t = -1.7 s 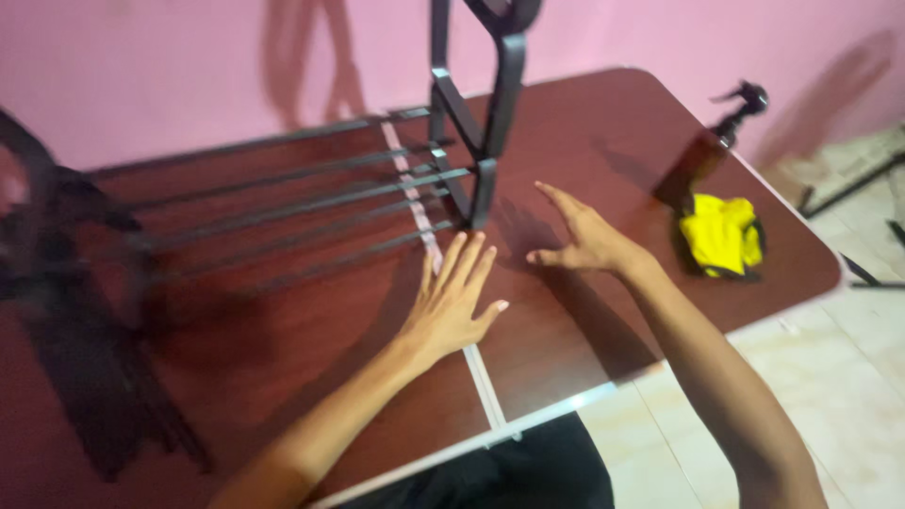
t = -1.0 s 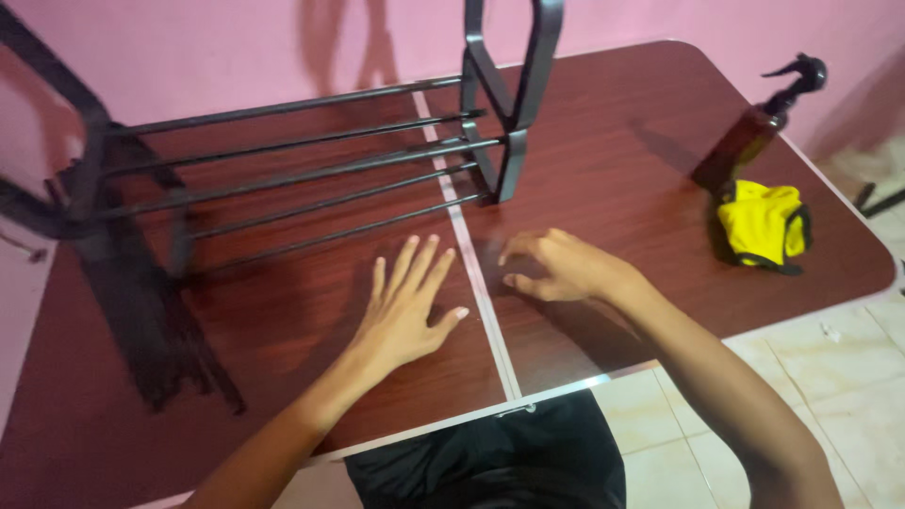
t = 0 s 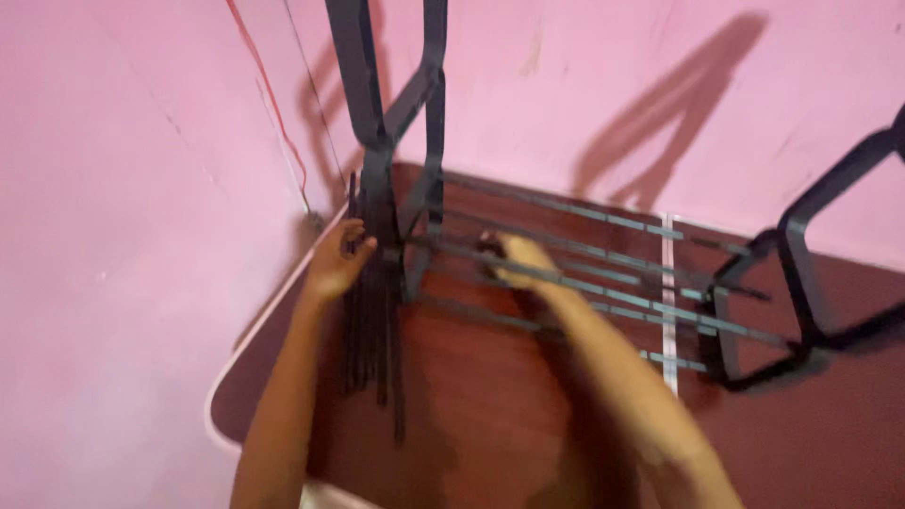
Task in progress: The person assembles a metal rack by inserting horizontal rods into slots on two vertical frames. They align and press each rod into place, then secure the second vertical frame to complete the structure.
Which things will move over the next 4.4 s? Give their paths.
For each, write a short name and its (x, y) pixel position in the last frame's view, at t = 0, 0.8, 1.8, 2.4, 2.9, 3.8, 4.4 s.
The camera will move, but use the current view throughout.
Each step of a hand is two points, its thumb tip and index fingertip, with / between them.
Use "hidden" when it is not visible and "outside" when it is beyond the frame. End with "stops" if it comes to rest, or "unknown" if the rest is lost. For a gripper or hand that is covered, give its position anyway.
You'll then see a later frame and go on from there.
black plastic rack side frame: (841, 254) (841, 254) (841, 254) (841, 254) (841, 254) (841, 254) outside
left hand: (372, 242)/(358, 223) (422, 254)/(417, 230) (423, 255)/(412, 228) (418, 255)/(405, 227) (413, 246)/(401, 206) (637, 378)/(634, 362) (709, 349)/(720, 340)
right hand: (489, 258)/(488, 236) (453, 240)/(445, 227) (446, 237)/(446, 233) (451, 234)/(454, 221) (583, 331)/(579, 308) (807, 386)/(810, 390) (738, 343)/(748, 315)

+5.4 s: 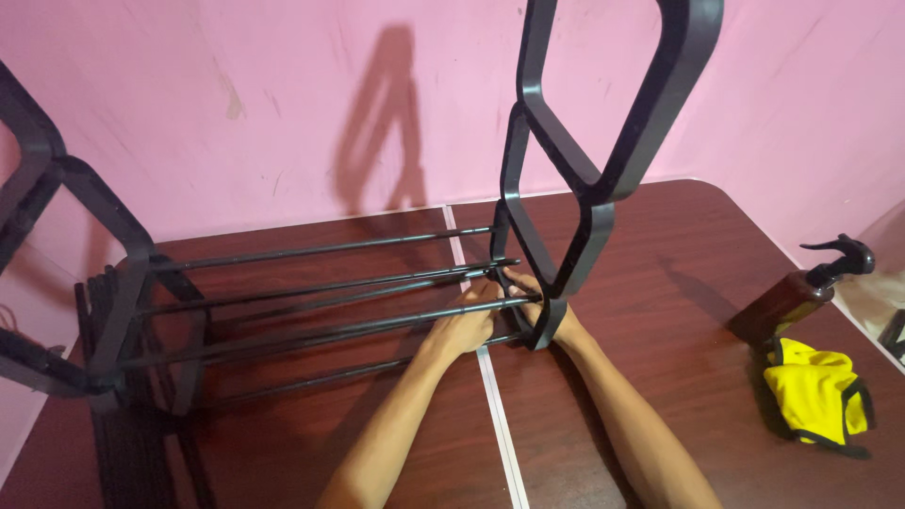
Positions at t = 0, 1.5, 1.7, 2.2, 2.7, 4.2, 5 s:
left hand: (487, 311)/(497, 296) (459, 277)/(458, 268) (463, 277)/(461, 268) (466, 273)/(467, 266) (469, 274)/(467, 266) (481, 318)/(484, 292) (478, 313)/(476, 296)
right hand: (512, 290)/(506, 271) (506, 292)/(505, 272) (507, 288)/(505, 270) (507, 287)/(505, 268) (507, 288)/(505, 269) (493, 302)/(497, 270) (489, 305)/(491, 279)

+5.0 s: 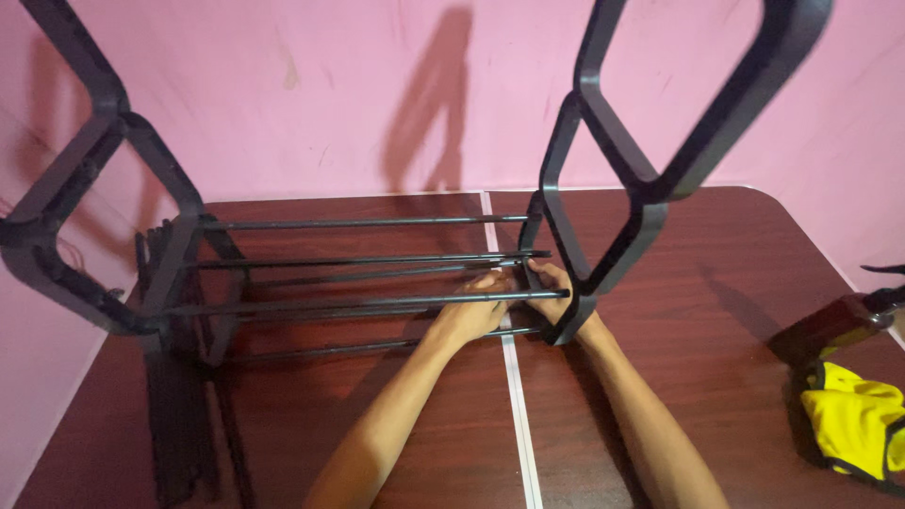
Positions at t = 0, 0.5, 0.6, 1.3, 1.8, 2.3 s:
thin black metal rod: (371, 304) (371, 304) (371, 304) (366, 280) stops
left hand: (510, 301)/(510, 283) (520, 371)/(518, 342) (537, 355)/(536, 324) (516, 288)/(544, 264) (521, 282)/(542, 263) (534, 258)/(524, 240)
right hand: (522, 294)/(527, 267) (592, 257)/(587, 242) (613, 247)/(607, 230) (569, 285)/(575, 241) (565, 288)/(571, 241) (602, 285)/(585, 228)

